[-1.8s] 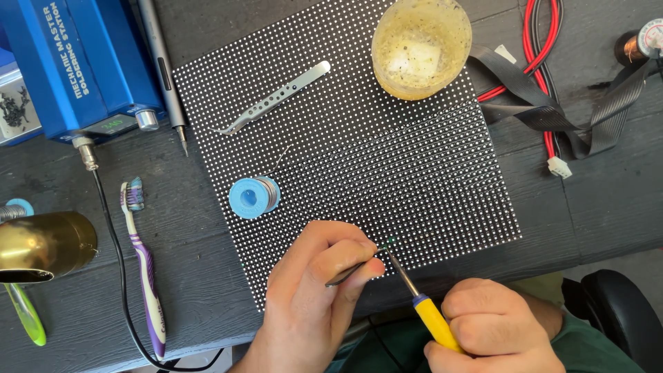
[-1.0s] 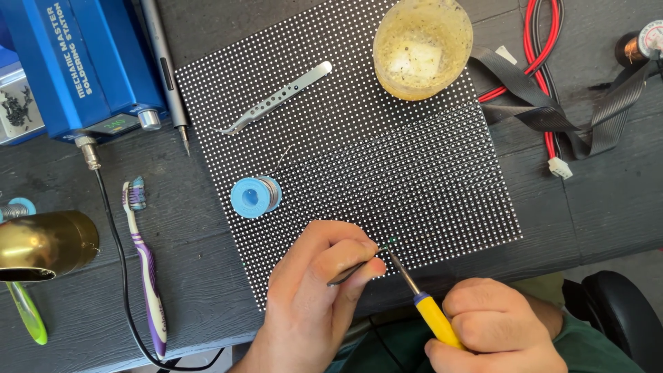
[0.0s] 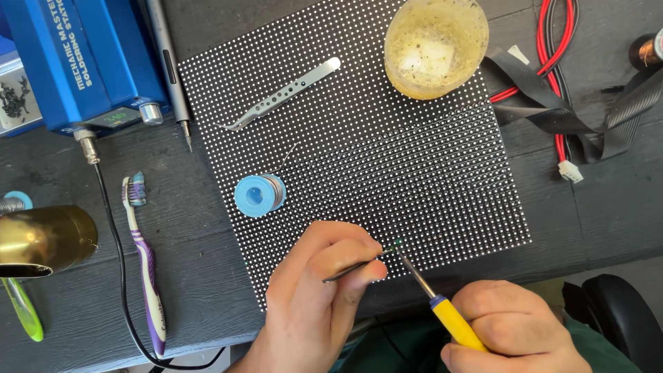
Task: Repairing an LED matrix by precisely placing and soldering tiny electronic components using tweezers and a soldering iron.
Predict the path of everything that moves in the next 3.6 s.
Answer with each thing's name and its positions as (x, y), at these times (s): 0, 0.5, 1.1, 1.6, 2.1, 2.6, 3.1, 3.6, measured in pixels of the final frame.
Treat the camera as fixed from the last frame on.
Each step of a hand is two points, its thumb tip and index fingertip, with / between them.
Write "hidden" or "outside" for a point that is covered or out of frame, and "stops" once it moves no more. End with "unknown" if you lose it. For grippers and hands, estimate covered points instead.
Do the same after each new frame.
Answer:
right hand: (446, 355)/(454, 359) (436, 351)/(448, 356) (435, 353)/(445, 358) (433, 351)/(448, 360) (435, 356)/(446, 359) (442, 358)/(444, 353) (473, 362)/(450, 354) (459, 364)/(441, 354)

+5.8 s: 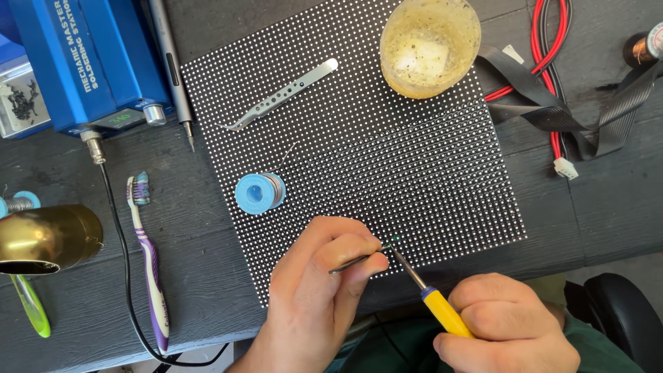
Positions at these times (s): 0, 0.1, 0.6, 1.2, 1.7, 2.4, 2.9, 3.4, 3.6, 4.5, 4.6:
yellow-handled soldering iron: (442, 311) (450, 313) (466, 310) (456, 311) (452, 311) (449, 308) (444, 309) (439, 314) stops
black tweezers: (355, 260) (355, 260) (354, 258) (319, 264) (341, 264) (349, 266) (353, 268) stops
left hand: (376, 263)/(374, 243) (375, 262)/(374, 243) (374, 261)/(372, 242) (339, 260)/(338, 242) (365, 254)/(365, 248) (373, 255)/(373, 249) (378, 261)/(378, 251) stops
right hand: (460, 359)/(441, 347) (463, 360)/(447, 350) (468, 350)/(461, 349) (461, 356)/(453, 349) (472, 358)/(449, 351) (474, 356)/(448, 348) (452, 349)/(447, 346) (433, 348)/(443, 354) (434, 348)/(442, 354) (439, 350)/(442, 352) (440, 352)/(443, 352)

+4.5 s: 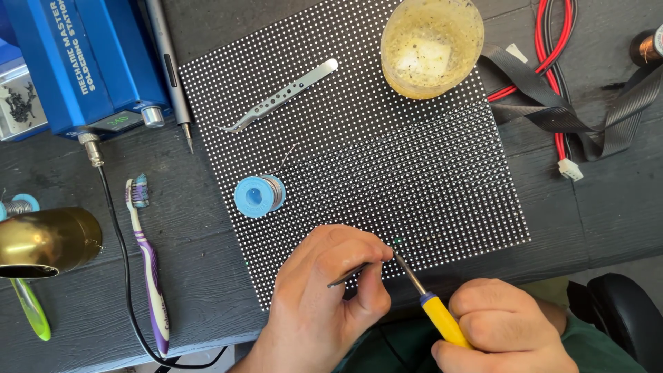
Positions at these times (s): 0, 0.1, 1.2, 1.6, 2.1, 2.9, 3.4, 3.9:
yellow-handled soldering iron: (440, 317) (441, 317) (443, 317) (443, 318) (447, 316) (447, 316) (471, 312) (472, 311)
right hand: (439, 355)/(442, 355) (440, 357)/(444, 356) (451, 361)/(443, 353) (458, 365)/(443, 353) (467, 363)/(448, 358) (469, 365)/(445, 354) (476, 354)/(468, 351) (479, 353)/(473, 352)

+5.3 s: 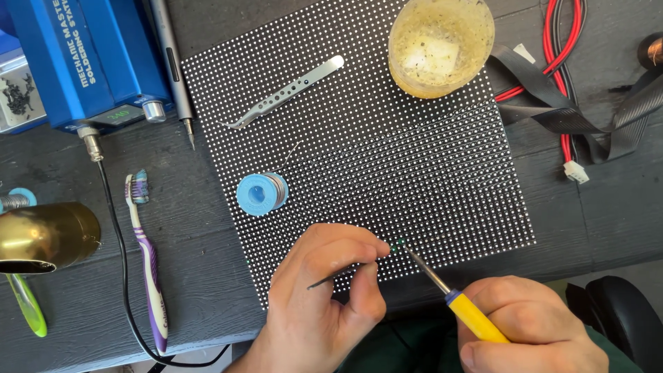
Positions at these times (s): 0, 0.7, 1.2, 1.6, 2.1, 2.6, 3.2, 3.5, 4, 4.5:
yellow-handled soldering iron: (471, 316) (416, 348) outside outside (373, 347) (388, 337) (394, 336) (391, 336) (383, 340) (321, 359)
black tweezers: (342, 271) (502, 337) hidden (499, 276) (459, 259) (457, 262) (458, 263) (457, 263) (455, 264) (490, 281)
left hand: (368, 258)/(370, 252) outside outside outside (378, 353)/(376, 366) (401, 341)/(399, 349) (409, 344)/(405, 349) (406, 340)/(400, 347) (395, 344)/(390, 351) outside
right hand: (493, 368)/(469, 355) outside/(497, 370) outside/(605, 300) (442, 288)/(406, 266) (419, 277)/(397, 263) (416, 274)/(395, 257) (418, 273)/(396, 258) (417, 274)/(396, 261) (416, 275)/(395, 264) (459, 300)/(429, 278)

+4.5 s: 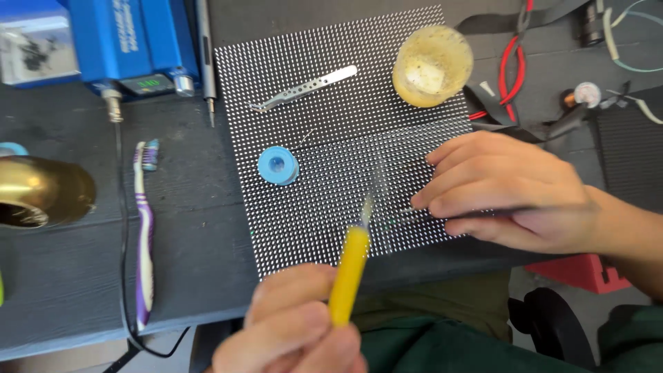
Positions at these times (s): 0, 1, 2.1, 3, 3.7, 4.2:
yellow-handled soldering iron: (350, 271) (581, 266) (441, 286) (444, 274) stops
black tweezers: (479, 213) (346, 350) (380, 232) stops
left hand: (370, 337)/(347, 339) (408, 286)/(413, 265) (410, 225)/(399, 214) stops
right hand: (454, 233)/(433, 215) (592, 362)/(617, 352) (425, 312)/(443, 317) (456, 303)/(440, 307) (465, 303)/(446, 304) (470, 304)/(446, 305)

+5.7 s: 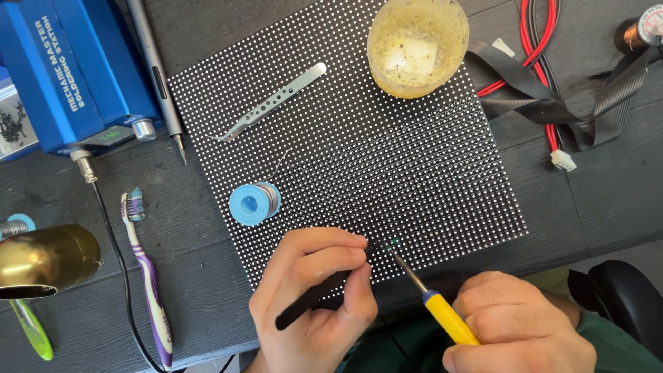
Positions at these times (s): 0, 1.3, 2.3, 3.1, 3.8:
yellow-handled soldering iron: (445, 316) (441, 315) (441, 315) (450, 314) (459, 317)
right hand: outside/(449, 358) (476, 371)/(443, 357) (469, 370)/(443, 356) (479, 368)/(454, 356) (481, 368)/(476, 360)

